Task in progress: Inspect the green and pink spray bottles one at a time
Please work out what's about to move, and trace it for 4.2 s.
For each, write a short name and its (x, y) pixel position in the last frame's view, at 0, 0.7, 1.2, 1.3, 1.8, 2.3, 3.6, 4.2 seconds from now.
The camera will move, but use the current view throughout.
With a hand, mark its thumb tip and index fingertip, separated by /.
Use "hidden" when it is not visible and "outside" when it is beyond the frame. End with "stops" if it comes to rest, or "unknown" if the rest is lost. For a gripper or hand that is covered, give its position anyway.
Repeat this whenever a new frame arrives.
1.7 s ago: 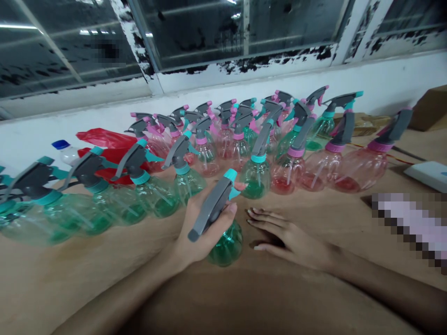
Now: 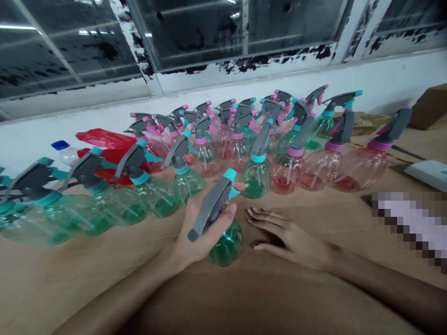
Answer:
green spray bottle: (221, 226) (220, 228) (222, 224) (222, 223) (222, 200) (221, 174) stops
green spray bottle: (257, 167) (257, 167) (257, 167) (257, 167) (257, 167) (257, 167) (254, 167) (252, 232)
right hand: (260, 250)/(247, 219) (260, 250)/(247, 219) (257, 253)/(246, 217) (250, 251)/(244, 213) (211, 223)/(225, 193) (214, 193)/(228, 172) (243, 175)/(264, 157) (240, 255)/(258, 220)

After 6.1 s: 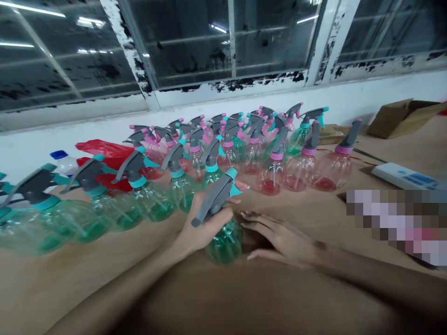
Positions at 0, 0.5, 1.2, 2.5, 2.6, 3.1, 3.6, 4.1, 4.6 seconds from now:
green spray bottle: (221, 225) (223, 214) (221, 213) (223, 212) (223, 212) (223, 212) (221, 212) (217, 210) (218, 208)
left hand: (233, 208)/(244, 188) (232, 206)/(246, 187) (227, 202)/(232, 198) (231, 201)/(230, 204) (231, 201)/(230, 203) (234, 200)/(238, 196) (232, 205)/(242, 199) (228, 200)/(239, 196) (230, 195)/(234, 200)
right hand: (251, 260)/(242, 225) (253, 252)/(241, 220) stops

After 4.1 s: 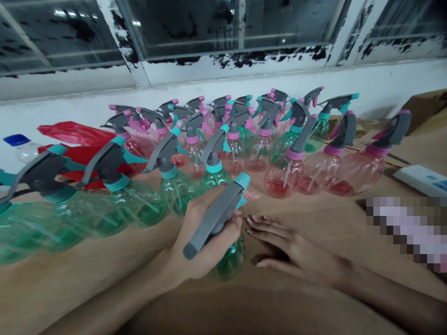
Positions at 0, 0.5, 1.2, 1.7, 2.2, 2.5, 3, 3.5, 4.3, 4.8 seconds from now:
left hand: (237, 217)/(252, 212) (240, 210)/(246, 218) (239, 210)/(246, 217) (238, 210)/(246, 217) (233, 220)/(247, 218) (235, 209)/(243, 209) (238, 210)/(239, 212) (237, 209)/(239, 211) (236, 208)/(237, 210) (234, 213)/(247, 203)

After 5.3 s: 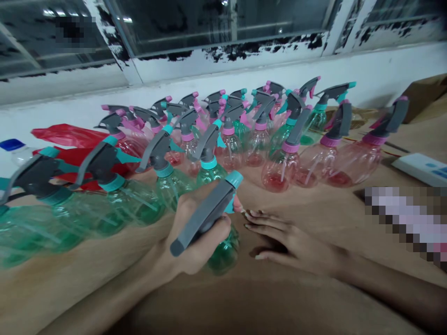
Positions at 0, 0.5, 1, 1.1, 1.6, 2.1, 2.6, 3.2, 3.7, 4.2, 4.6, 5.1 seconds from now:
green spray bottle: (219, 226) (219, 227) (219, 226) (220, 226) (220, 226) (220, 227) (218, 230) (220, 224) (240, 212) (265, 189) (255, 181) (249, 163)
right hand: (262, 260)/(245, 225) (262, 260)/(245, 225) (262, 260)/(245, 226) (261, 260)/(245, 225) (262, 261)/(245, 225) (264, 266)/(246, 225) (264, 267)/(246, 225) (264, 270)/(246, 222) (262, 262)/(252, 213) (258, 223)/(268, 194) (252, 205)/(264, 181) (244, 190)/(258, 169)

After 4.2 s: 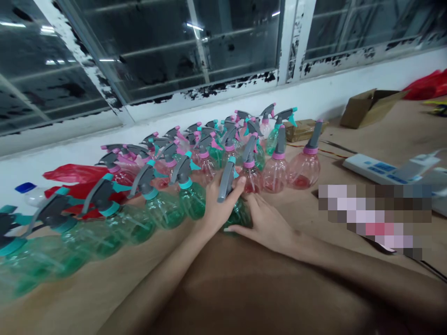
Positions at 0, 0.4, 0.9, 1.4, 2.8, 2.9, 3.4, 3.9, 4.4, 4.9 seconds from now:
green spray bottle: (233, 201) (225, 195) (219, 182) stops
pink spray bottle: (250, 171) (250, 171) (250, 171) (250, 171) (254, 195) (250, 205) (213, 250) (197, 248) (190, 234) (188, 232)
left hand: (243, 179)/(242, 173) (235, 200)/(218, 169) (212, 267)/(214, 243) (212, 257)/(219, 243) (243, 211)/(239, 196) (250, 215)/(240, 189) (226, 232)/(228, 207) (199, 231)/(205, 213) (201, 221)/(209, 197) (199, 224)/(212, 206)
right hand: (228, 229)/(238, 205) (226, 215)/(236, 194) (221, 204)/(231, 185) (220, 197)/(227, 173) (249, 208)/(260, 196) (246, 221)/(257, 209) (202, 288)/(219, 245) (192, 291)/(202, 236) (225, 264)/(221, 232) (228, 255)/(224, 230)

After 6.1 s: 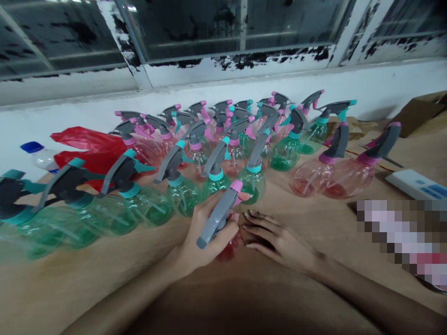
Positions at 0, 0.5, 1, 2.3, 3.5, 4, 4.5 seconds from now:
left hand: (235, 215)/(249, 204) (237, 214)/(248, 199) (236, 216)/(249, 200) (233, 214)/(243, 209) (234, 211)/(244, 204) (234, 211)/(246, 200) (233, 210)/(242, 210)

